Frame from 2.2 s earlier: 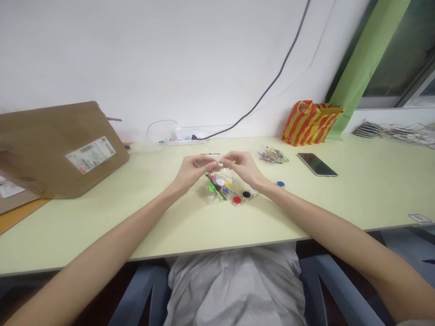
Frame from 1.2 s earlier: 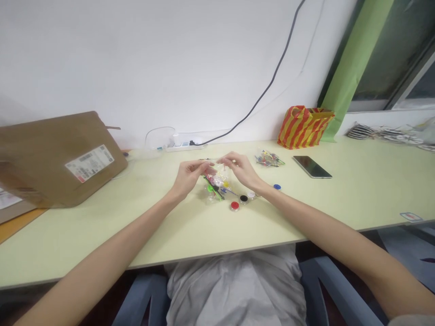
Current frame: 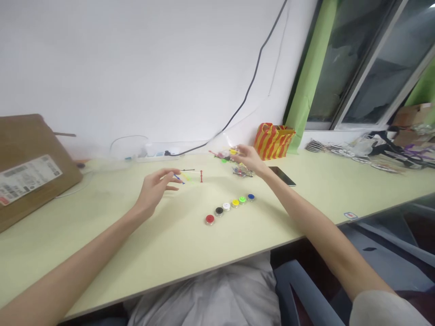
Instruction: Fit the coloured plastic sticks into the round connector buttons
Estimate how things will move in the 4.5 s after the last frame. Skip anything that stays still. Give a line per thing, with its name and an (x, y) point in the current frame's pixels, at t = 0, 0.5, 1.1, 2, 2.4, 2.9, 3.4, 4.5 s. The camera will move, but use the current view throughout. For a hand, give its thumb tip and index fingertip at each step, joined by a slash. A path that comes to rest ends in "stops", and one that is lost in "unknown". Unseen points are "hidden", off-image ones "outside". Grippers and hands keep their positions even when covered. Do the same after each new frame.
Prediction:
clear bag of coloured plastic parts: (226, 153) (250, 156) (244, 170) stops
red round connector button: (210, 219) (210, 219) (210, 219) (210, 219) (203, 218) (194, 218) (186, 217) (186, 218)
white round connector button: (226, 206) (226, 206) (226, 206) (226, 206) (229, 207) (217, 209) (205, 211) (205, 211)
yellow round connector button: (235, 203) (235, 203) (235, 203) (235, 203) (235, 203) (219, 211) (214, 213) (214, 213)
green round connector button: (242, 199) (242, 199) (242, 199) (242, 199) (243, 198) (225, 208) (221, 208) (221, 208)
blue round connector button: (251, 197) (251, 197) (251, 197) (251, 197) (251, 197) (241, 202) (229, 208) (203, 197)
left hand: (177, 171)/(181, 174) (181, 175)/(184, 175) (182, 176)/(185, 175) (218, 221)/(226, 200) (235, 219)/(240, 198) (209, 219)/(225, 208) (191, 223)/(198, 205) (189, 203)/(192, 205)
right hand: (231, 156)/(232, 154) (257, 160)/(255, 156) (249, 160)/(248, 168) (248, 201)/(240, 190) (247, 210)/(234, 190) (223, 214)/(214, 200) (228, 216)/(222, 207) (184, 178)/(182, 179)

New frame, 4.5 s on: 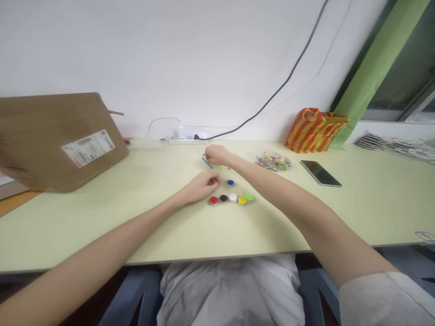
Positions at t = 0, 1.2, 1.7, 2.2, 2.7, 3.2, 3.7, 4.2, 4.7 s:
blue plastic stick: (207, 162) (226, 166) (223, 170) (231, 175) stops
left hand: (217, 186)/(219, 189) (222, 162)/(219, 168) (227, 171)/(220, 180) (228, 173)/(215, 183) (228, 176)/(221, 182) (228, 179)/(222, 184) unknown
right hand: (210, 162)/(208, 162) (228, 174)/(231, 172) (228, 172)/(229, 176) (229, 176)/(242, 180) (232, 180)/(242, 182) (231, 183)/(242, 184) (230, 184)/(240, 185) (230, 182)/(241, 186) (244, 178)/(250, 181)

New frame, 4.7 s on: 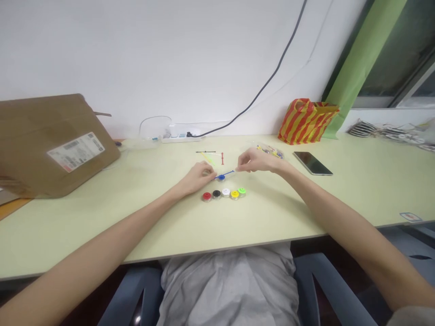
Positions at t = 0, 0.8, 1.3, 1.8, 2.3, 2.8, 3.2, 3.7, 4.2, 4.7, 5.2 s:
left hand: (219, 174)/(215, 180) (221, 177)/(219, 177) (224, 177)/(223, 175) (223, 176)/(220, 174) (224, 181)/(221, 158) (220, 179)/(216, 162) (200, 173)/(207, 162) (199, 173)/(206, 160) (204, 169)/(210, 160) (203, 170)/(208, 159) (201, 168)/(206, 157)
right hand: (237, 173)/(243, 175) (236, 177)/(240, 178) (232, 169)/(231, 172) (229, 154)/(236, 170) (229, 154)/(235, 171) (227, 156)/(233, 173) (228, 153)/(226, 167) (225, 158)/(229, 176) (223, 172)/(228, 175) (226, 173)/(229, 175) (227, 154)/(231, 178)

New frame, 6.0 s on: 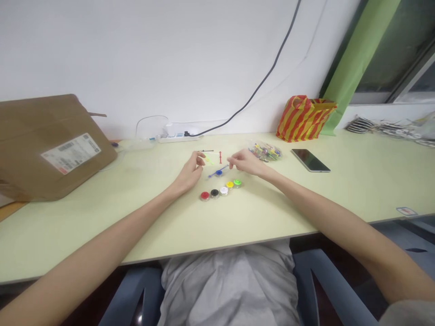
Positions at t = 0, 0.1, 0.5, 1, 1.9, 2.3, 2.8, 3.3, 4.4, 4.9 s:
right hand: (229, 160)/(231, 170) (229, 161)/(230, 169) (225, 161)/(224, 165) (224, 162)/(221, 167) (224, 160)/(222, 166) (228, 148)/(236, 166) (225, 155)/(225, 167) (225, 155)/(225, 166) (224, 159)/(230, 172) (227, 163)/(230, 166)

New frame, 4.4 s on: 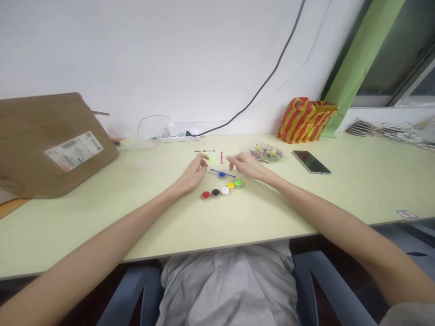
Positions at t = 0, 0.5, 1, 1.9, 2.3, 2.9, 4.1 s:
green round connector button: (239, 183) (239, 183) (239, 183) (239, 183) (239, 183) (239, 182) (224, 179)
blue round connector button: (222, 175) (222, 171) (223, 172) (231, 168) (243, 162) hidden hidden
blue plastic stick: (222, 173) (222, 170) (223, 171) (228, 167) (242, 161) hidden (259, 165)
left hand: (205, 169)/(210, 161) (205, 169)/(209, 161) (205, 169)/(209, 161) (208, 172)/(214, 164) (229, 188)/(237, 182) (233, 194)/(231, 189) (217, 179)/(226, 180)
right hand: (226, 159)/(231, 172) (228, 163)/(231, 166) (230, 151)/(236, 173) (232, 166)/(232, 169) (246, 163)/(242, 163) (238, 188)/(237, 183) (232, 170)/(225, 167)

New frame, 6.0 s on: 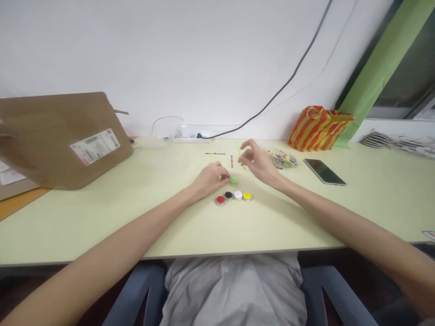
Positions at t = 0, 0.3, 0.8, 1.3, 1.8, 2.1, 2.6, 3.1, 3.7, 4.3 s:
green round connector button: (234, 180) (234, 180) (234, 180) (234, 180) (234, 180) (234, 180) (234, 180) (233, 180) (244, 163) hidden
green plastic stick: (241, 156) (236, 166) (237, 172) (237, 176) (238, 176) (238, 176) (238, 178) (237, 177) (248, 162) (262, 171)
left hand: (231, 180)/(230, 183) (228, 171)/(229, 173) (229, 173)/(225, 179) (229, 175)/(225, 180) (232, 175)/(220, 180) (231, 176)/(220, 181) (232, 178)/(223, 186) (232, 182)/(229, 182) stops
right hand: (241, 160)/(240, 154) (239, 170)/(242, 170) (236, 174)/(235, 175) (240, 175)/(239, 179) (239, 176)/(240, 176) (239, 177)/(241, 177) (240, 179)/(242, 179) (235, 181)/(235, 181) (247, 165)/(247, 166) (260, 181)/(258, 178)

